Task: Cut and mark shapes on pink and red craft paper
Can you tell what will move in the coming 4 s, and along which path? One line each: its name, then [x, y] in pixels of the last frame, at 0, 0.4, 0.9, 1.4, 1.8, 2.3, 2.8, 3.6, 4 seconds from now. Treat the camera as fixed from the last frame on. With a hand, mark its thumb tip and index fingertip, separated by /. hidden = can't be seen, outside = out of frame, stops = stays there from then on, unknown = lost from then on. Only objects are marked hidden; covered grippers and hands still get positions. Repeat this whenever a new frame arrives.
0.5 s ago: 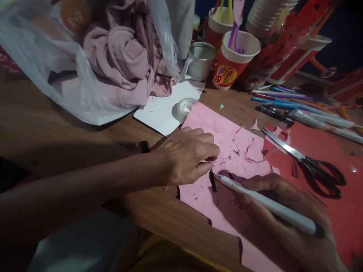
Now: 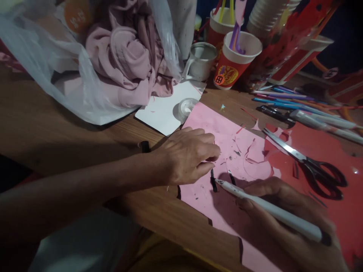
white marker pen: [272, 210] [298, 209] [276, 214] [279, 220] [318, 207] [325, 189] [322, 206] [310, 207] [313, 210]
left hand: [213, 162]/[208, 163] [214, 162]/[208, 163] [213, 162]/[208, 164] [213, 162]/[209, 164] [212, 161]/[209, 163] [234, 188]/[233, 179] [234, 208]/[232, 187] [236, 214]/[230, 189] [234, 214]/[230, 188]
right hand: [246, 199]/[245, 197] [263, 195]/[264, 195] [249, 201]/[250, 202] [250, 207]/[251, 208] [286, 189]/[287, 189] [291, 178]/[290, 181] [280, 191]/[286, 198] [269, 194]/[277, 200] [269, 194]/[276, 203]

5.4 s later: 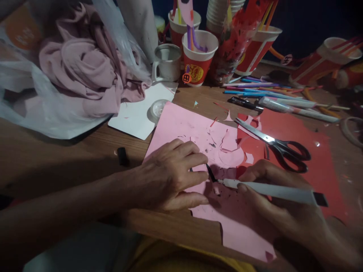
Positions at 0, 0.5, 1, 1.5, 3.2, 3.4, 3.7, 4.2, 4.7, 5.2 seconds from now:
white marker pen: [272, 191] [273, 187] [320, 181] [259, 163] hidden hidden hidden [274, 141] [285, 144] [276, 150]
black marker cap: [122, 156] [122, 156] [122, 156] [122, 156] hidden hidden [347, 104] [319, 124] [304, 133] [292, 141]
left hand: [209, 200]/[205, 180] [208, 200]/[204, 181] [196, 174]/[204, 174] [209, 143]/[213, 153] unknown
right hand: [238, 182]/[243, 188] [240, 179]/[245, 183] [279, 164]/[275, 155] [244, 208]/[260, 165] unknown

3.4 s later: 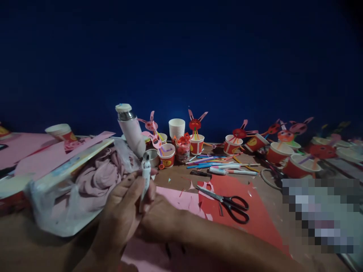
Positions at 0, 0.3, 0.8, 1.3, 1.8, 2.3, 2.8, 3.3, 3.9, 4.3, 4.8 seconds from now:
white marker pen: [145, 181] [181, 187] [205, 205] [207, 207] [205, 212] [198, 216] [257, 207] stops
black marker cap: hidden [220, 180] [224, 188] [219, 195] [216, 201] [217, 202] [242, 189] stops
pink and black paper ear: [168, 248] [168, 248] [168, 248] [168, 248] [168, 248] [168, 248] [168, 248] [168, 248] [175, 236] [182, 223] [183, 214]
left hand: [145, 178]/[151, 175] [186, 185]/[186, 192] [211, 198]/[213, 205] [213, 198]/[214, 213] [214, 201]/[213, 217] [200, 190]/[202, 193] [159, 217]/[161, 226] [158, 230]/[159, 230] [164, 231]/[166, 234] [176, 217]/[176, 213] [183, 205]/[180, 210]
right hand: [153, 191]/[147, 191] [222, 179]/[219, 177] [229, 184]/[226, 184] [223, 193]/[220, 190] [219, 199]/[217, 198] [220, 198]/[219, 197] [239, 183]/[235, 175] [196, 224]/[187, 221] [181, 236]/[176, 238] [183, 230]/[191, 238] [181, 215]/[185, 223]

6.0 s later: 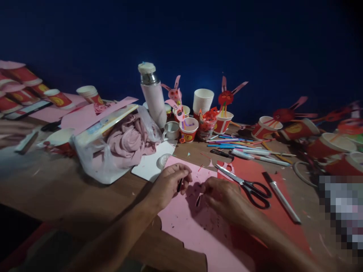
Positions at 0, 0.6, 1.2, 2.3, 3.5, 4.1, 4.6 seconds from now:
pink and black paper ear: [180, 184] [220, 199] [231, 189] [223, 184] stops
pink and black paper ear: [199, 199] [237, 200] [246, 195] [244, 201] stops
left hand: [189, 173]/[189, 174] [236, 196]/[230, 197] [238, 187]/[236, 188] [210, 179]/[210, 180] [200, 183]/[200, 187] [203, 173]/[201, 184] [208, 173]/[225, 195]
right hand: [208, 194]/[203, 196] [246, 189]/[244, 189] [252, 180]/[249, 186] [248, 188]/[243, 190] [223, 198]/[219, 200] [234, 183]/[232, 190] [238, 178]/[238, 187]

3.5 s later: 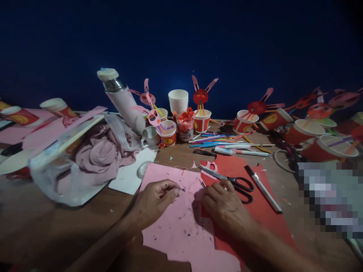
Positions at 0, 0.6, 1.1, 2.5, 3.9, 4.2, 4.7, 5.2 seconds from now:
round pink paper rabbit face: hidden [199, 188] [206, 182] [207, 185] [205, 183] [198, 187] [202, 214] [197, 208]
left hand: [179, 189]/[180, 193] [180, 179]/[181, 190] [188, 177]/[205, 198] [207, 190]/[207, 193] unknown
right hand: [206, 201]/[202, 203] [212, 184]/[211, 192] [215, 179]/[217, 188] [213, 190]/[218, 197] [211, 188]/[215, 199] [213, 190]/[215, 200] [235, 184]/[230, 185] [230, 186]/[224, 185]

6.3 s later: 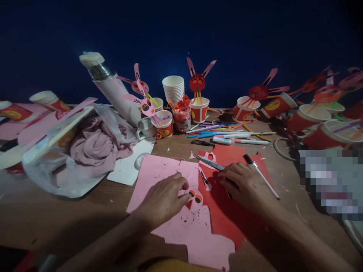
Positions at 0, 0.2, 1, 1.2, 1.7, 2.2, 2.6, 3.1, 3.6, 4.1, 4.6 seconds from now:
round pink paper rabbit face: [194, 199] [193, 203] [189, 175] [191, 176] [180, 167] [202, 188] [207, 193] [207, 190] [206, 191] [204, 193] [202, 193]
small clear glue bottle: [222, 141] [222, 141] [222, 141] [222, 141] [222, 141] [222, 141] [222, 141] [222, 141] [222, 141] [220, 139] [210, 160]
left hand: [188, 194]/[187, 192] [184, 193]/[185, 196] [179, 179]/[180, 180] [181, 180]/[183, 182] [173, 172]/[171, 175] [195, 198]/[199, 201] [204, 204]/[204, 208] [204, 201]/[206, 204] [202, 202]/[204, 204] [198, 201]/[200, 207] [188, 176]/[193, 173]
right hand: [221, 178]/[218, 178] [222, 180]/[218, 179] [213, 186]/[209, 187] [214, 187]/[212, 190] [211, 168]/[211, 172] [227, 163]/[225, 163] [230, 170]/[227, 171] [220, 187]/[219, 192] [220, 184]/[220, 192] [227, 138]/[225, 138] [218, 159]/[213, 157]

